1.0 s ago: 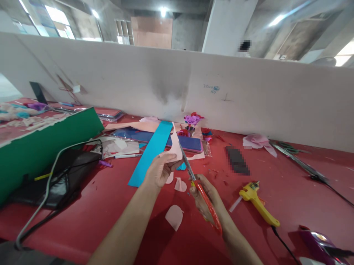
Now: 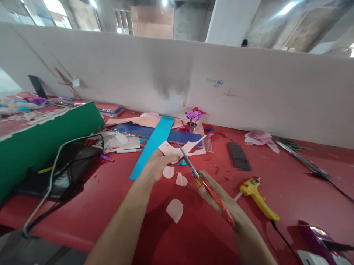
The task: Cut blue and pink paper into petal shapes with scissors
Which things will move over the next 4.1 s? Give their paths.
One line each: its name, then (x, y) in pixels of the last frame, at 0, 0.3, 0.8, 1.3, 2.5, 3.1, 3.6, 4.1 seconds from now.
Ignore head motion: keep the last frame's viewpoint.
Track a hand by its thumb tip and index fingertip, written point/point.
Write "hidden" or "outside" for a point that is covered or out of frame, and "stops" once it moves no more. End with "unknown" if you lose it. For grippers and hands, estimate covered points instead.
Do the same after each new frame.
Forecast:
left hand: (181, 157)/(180, 153) (181, 157)/(182, 154) (181, 154)/(180, 151) (179, 151)/(178, 149) (180, 153)/(176, 153) (178, 152)/(172, 153) (175, 150)/(170, 151) (179, 151)/(174, 153)

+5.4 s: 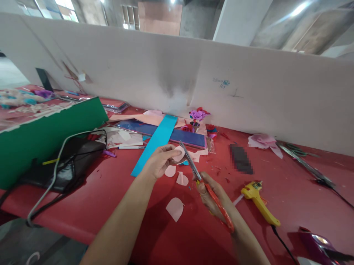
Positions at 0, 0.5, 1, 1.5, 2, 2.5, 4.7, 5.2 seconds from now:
red and yellow scissors: (201, 182) (202, 183) (201, 183) (200, 183) (200, 183) (209, 179) hidden (212, 175)
pink paper cut into a small petal: (179, 153) (177, 151) (174, 150) (173, 149) (173, 148) (177, 152) (183, 156) (184, 155)
left hand: (183, 151)/(177, 154) (181, 149)/(174, 153) (178, 149)/(176, 149) (177, 148)/(176, 147) (177, 148)/(176, 147) (182, 154)/(181, 153) (186, 150)/(184, 154) (190, 156)/(185, 157)
right hand: (197, 182)/(194, 183) (197, 182)/(194, 184) (195, 183)/(192, 182) (194, 184)/(193, 184) (195, 182)/(193, 186) (205, 174)/(202, 174) unknown

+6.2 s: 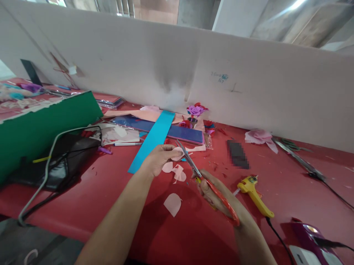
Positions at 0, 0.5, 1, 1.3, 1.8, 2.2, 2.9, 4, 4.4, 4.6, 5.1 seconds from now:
red and yellow scissors: (201, 179) (207, 174) (233, 168) (233, 168) (229, 168) (228, 169) (215, 168) (220, 165) (220, 164) (219, 165) (226, 166)
pink paper cut into a small petal: (177, 153) (179, 153) (196, 166) stops
jagged pink paper scrap: (178, 172) (178, 172) (178, 172) (178, 172) (180, 174) (180, 165) (194, 167) hidden hidden hidden hidden
thin pink paper scrap: hidden (188, 153) (182, 156) stops
right hand: (199, 180)/(195, 182) (203, 170)/(198, 173) (231, 159)/(222, 162) (229, 159)/(222, 162) (225, 159)/(219, 163) (223, 160)/(220, 170) (199, 174)/(208, 161) (213, 169)/(214, 159) (219, 171)/(218, 158) (215, 170)/(215, 158) (214, 165)/(217, 158)

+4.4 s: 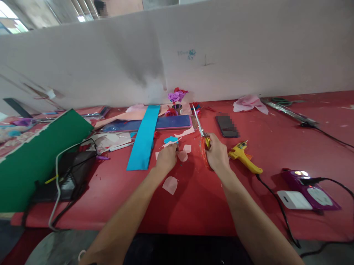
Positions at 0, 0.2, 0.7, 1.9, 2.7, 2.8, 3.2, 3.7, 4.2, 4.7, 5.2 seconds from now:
red and yellow scissors: (204, 140) (203, 141) (207, 140) (203, 144) (200, 151) (199, 150) (202, 152) stops
large pink paper petal: (170, 185) (170, 185) (170, 185) (170, 185) (170, 185) (170, 185) (170, 185) (170, 185) (169, 154) (169, 152) (166, 152)
long bright blue paper strip: (144, 138) (144, 138) (144, 138) (135, 137) (127, 139) stops
thin pink paper scrap: (171, 143) (171, 143) (171, 143) (171, 143) (171, 143) (171, 143) (172, 144) (189, 139) stops
left hand: (175, 151)/(178, 151) (176, 151)/(180, 150) (95, 231)/(102, 226) (127, 145)/(126, 141) (164, 162)/(162, 153) (164, 163)/(162, 154) (162, 163)/(160, 153) (161, 161)/(162, 157) (161, 151)/(161, 156) (166, 154)/(171, 152) (163, 152)/(168, 152)
right hand: (204, 146)/(202, 136) (201, 147)/(200, 136) (196, 142)/(200, 136) (198, 148)/(199, 140) (197, 155)/(199, 148) (194, 150)/(193, 146) (175, 144)/(175, 143) (188, 141)/(187, 132) (167, 153)/(167, 154) (168, 149)/(168, 150) (168, 147)/(170, 147)

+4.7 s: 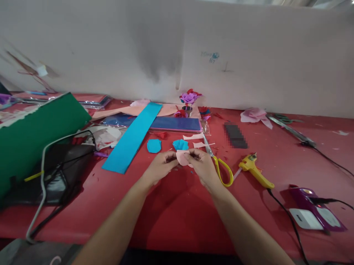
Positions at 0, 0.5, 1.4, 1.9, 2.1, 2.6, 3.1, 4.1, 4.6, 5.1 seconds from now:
red and yellow scissors: (215, 160) (215, 160) (215, 160) (215, 160) (215, 160) (215, 160) (215, 160) (215, 160) (223, 160) hidden
medium pink paper petal: (181, 158) (182, 156) (180, 152) (182, 151) (181, 151) (180, 151) (181, 153) (167, 139) (174, 148) (172, 143)
large pink paper petal: (184, 158) (183, 157) (180, 153) (181, 152) (181, 152) (180, 152) (181, 154) (177, 164) stops
left hand: (183, 160)/(187, 158) (180, 157)/(184, 157) (178, 153)/(181, 150) (179, 154)/(182, 150) (179, 154)/(182, 152) (178, 154)/(177, 154) (179, 154)/(180, 154) (168, 137)/(165, 142) (173, 144)/(171, 144) (177, 146)/(172, 144)
right hand: (184, 154)/(183, 154) (187, 153)/(188, 153) (187, 152)/(188, 150) (188, 151)/(188, 152) (189, 152)/(188, 153) (188, 153)/(190, 151) (185, 155)/(184, 153) (210, 156)/(209, 154) (219, 167)/(219, 156) unknown

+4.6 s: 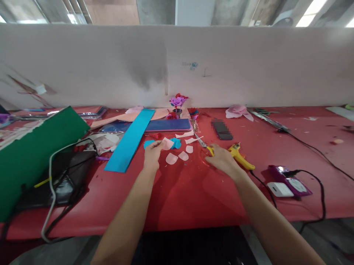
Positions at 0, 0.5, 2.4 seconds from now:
red and yellow scissors: (211, 151) hidden (183, 156)
medium pink paper petal: (167, 144) (165, 140) (161, 136)
left hand: (166, 141)/(165, 142) (169, 142)/(165, 141) (164, 132)/(163, 135)

